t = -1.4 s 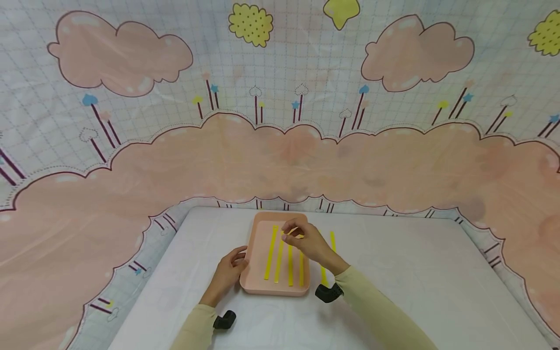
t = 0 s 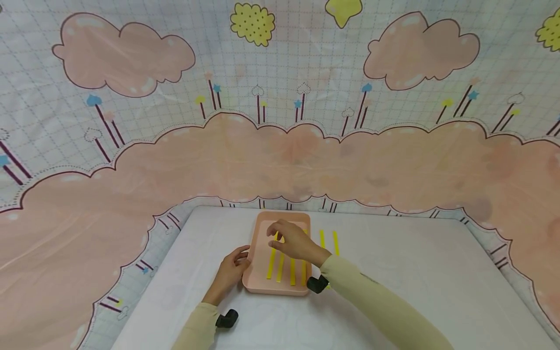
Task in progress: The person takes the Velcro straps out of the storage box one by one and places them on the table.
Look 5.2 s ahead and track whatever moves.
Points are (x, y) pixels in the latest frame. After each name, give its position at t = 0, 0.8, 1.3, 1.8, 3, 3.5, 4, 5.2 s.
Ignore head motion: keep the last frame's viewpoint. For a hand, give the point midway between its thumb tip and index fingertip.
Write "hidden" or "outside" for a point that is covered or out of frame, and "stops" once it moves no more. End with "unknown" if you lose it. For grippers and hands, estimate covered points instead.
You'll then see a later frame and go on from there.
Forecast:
right hand: (263, 240) (261, 244) (260, 249) (266, 248) (260, 251) (257, 252) (257, 253) (256, 243)

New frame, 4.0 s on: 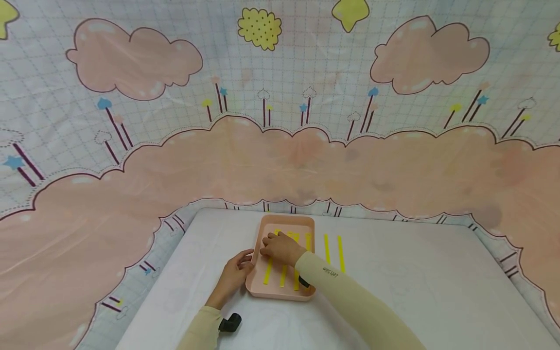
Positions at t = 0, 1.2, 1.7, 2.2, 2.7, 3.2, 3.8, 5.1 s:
yellow Velcro strap: (271, 259) (268, 250) (264, 243) (264, 240) (269, 237) (278, 239) (289, 238) (334, 244)
right hand: (261, 255) (260, 246) (261, 241) (260, 241) (265, 241) (272, 237) (284, 233) (329, 237)

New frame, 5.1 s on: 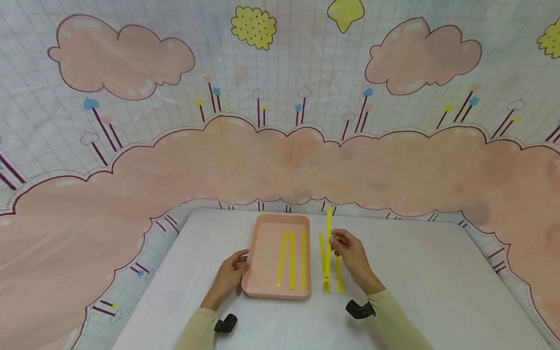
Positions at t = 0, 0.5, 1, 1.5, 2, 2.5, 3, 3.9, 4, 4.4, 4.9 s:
yellow Velcro strap: (329, 244) (344, 251) (352, 255) (353, 258) (355, 262) stops
right hand: (324, 237) (339, 242) (348, 247) (349, 250) (350, 254) (349, 255) (351, 252) (339, 243) (337, 242) (327, 242) (312, 243)

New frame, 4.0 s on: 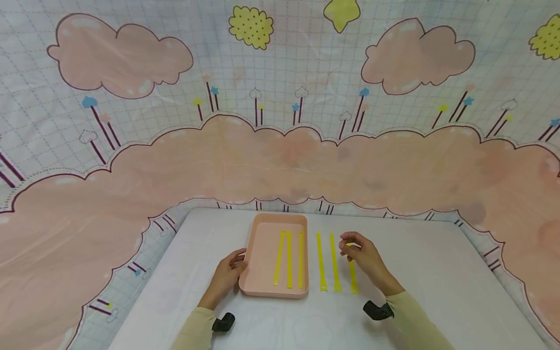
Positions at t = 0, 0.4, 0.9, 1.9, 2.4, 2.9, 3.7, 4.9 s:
right hand: (334, 241) (324, 241) (309, 241) (279, 245) (274, 247) (270, 249) (267, 254) (270, 255)

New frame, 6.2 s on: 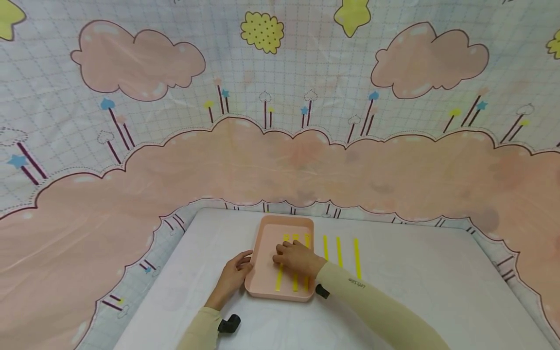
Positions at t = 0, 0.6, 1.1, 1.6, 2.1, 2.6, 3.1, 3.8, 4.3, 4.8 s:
yellow Velcro strap: (282, 262) (279, 261) (278, 253) (284, 246) (291, 243) (300, 242) (307, 246) (321, 249) (334, 251) (350, 256)
right hand: (272, 264) (272, 260) (274, 253) (279, 245) (285, 243) (293, 241) (302, 242) (316, 242) (328, 243) (344, 246)

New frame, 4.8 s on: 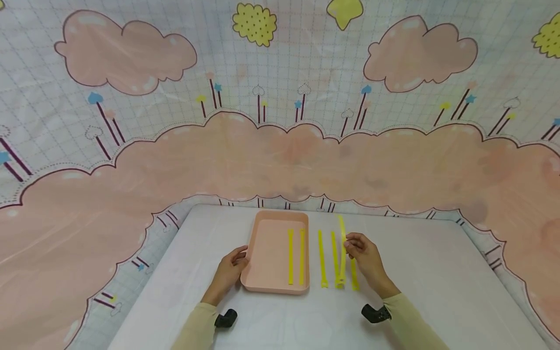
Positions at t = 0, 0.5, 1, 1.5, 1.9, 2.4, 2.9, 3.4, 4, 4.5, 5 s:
yellow Velcro strap: (344, 249) (357, 253) (368, 258) (371, 260) (371, 262) stops
right hand: (338, 240) (352, 243) (363, 244) (366, 250) (366, 253) (365, 255) (365, 254) (366, 251) (354, 247) (345, 248) (337, 253)

